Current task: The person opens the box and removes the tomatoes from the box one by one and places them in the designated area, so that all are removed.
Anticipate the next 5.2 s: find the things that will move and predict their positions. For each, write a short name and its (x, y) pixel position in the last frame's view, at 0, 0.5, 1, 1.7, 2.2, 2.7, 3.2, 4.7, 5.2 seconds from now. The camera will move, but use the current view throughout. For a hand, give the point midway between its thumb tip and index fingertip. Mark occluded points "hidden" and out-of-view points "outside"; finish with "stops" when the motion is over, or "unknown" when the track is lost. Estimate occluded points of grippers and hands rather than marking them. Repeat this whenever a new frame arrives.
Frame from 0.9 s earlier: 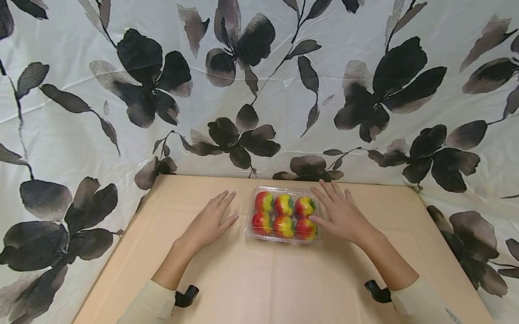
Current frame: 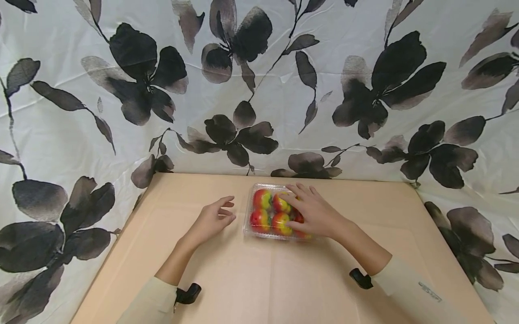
left hand: (232, 208) (234, 216) (238, 224) (241, 229) stops
right hand: (279, 211) (267, 222) (252, 230) (247, 237) (248, 238) (246, 236) (245, 235) stops

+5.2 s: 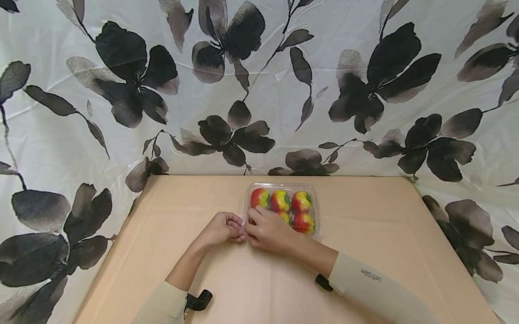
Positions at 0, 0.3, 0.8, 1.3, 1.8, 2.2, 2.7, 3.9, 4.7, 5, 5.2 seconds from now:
left hand: (239, 232) (241, 231) (240, 231) (240, 229) (238, 222) (234, 213) (238, 211) (285, 224) (310, 242) (315, 242) (316, 243)
right hand: (244, 232) (246, 232) (247, 231) (248, 231) (250, 237) (266, 231) (289, 227) (327, 225) (320, 242) stops

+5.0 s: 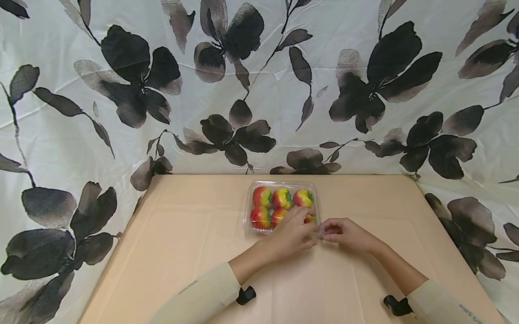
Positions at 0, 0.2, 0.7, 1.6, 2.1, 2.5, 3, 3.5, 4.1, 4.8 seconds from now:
left hand: (316, 238) (317, 239) (318, 238) (315, 233) (314, 232) (314, 230) (314, 229) (315, 229) (314, 231) (318, 224)

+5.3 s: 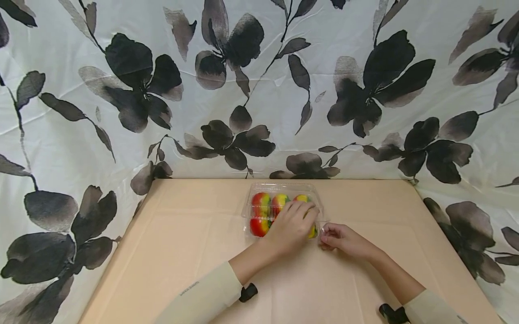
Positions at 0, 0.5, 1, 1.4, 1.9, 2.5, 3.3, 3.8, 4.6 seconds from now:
left hand: (314, 215) (303, 201) (282, 181) (272, 171) (265, 169) (258, 175) (249, 189) (245, 201) (243, 212)
right hand: (321, 241) (319, 241) (319, 242) (318, 242) (318, 241) (319, 241) (325, 231) (317, 224) (305, 227)

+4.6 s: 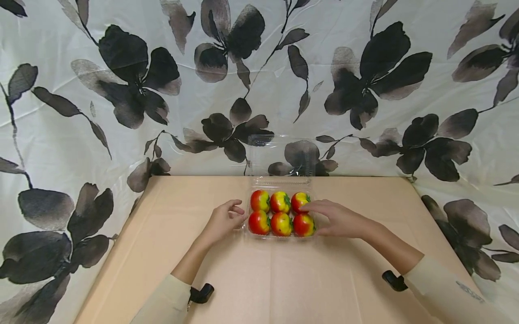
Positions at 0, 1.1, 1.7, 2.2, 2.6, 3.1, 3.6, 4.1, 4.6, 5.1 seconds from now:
red and yellow tomato: (303, 224) (303, 224) (303, 224) (302, 225) (302, 225) (302, 224) (303, 223) (306, 220) (309, 217) (311, 214)
right hand: (305, 224) (298, 230) (295, 230) (293, 229) (293, 230) (293, 230) (294, 228) (298, 225) (303, 220) (306, 216)

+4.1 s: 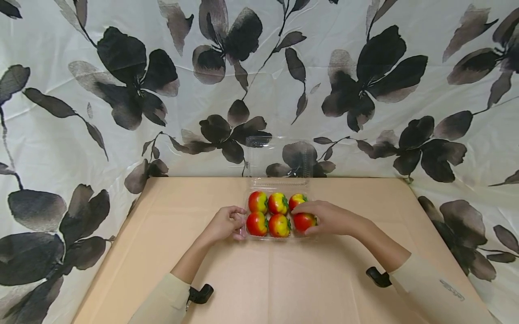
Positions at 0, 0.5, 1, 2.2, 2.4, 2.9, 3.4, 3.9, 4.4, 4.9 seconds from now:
red and yellow tomato: (304, 221) (307, 217) (309, 214) (330, 198) (332, 196) (334, 190) (335, 185) (331, 183) stops
right hand: (296, 226) (301, 220) (304, 217) (323, 200) (325, 198) (329, 190) (330, 185) (327, 182) stops

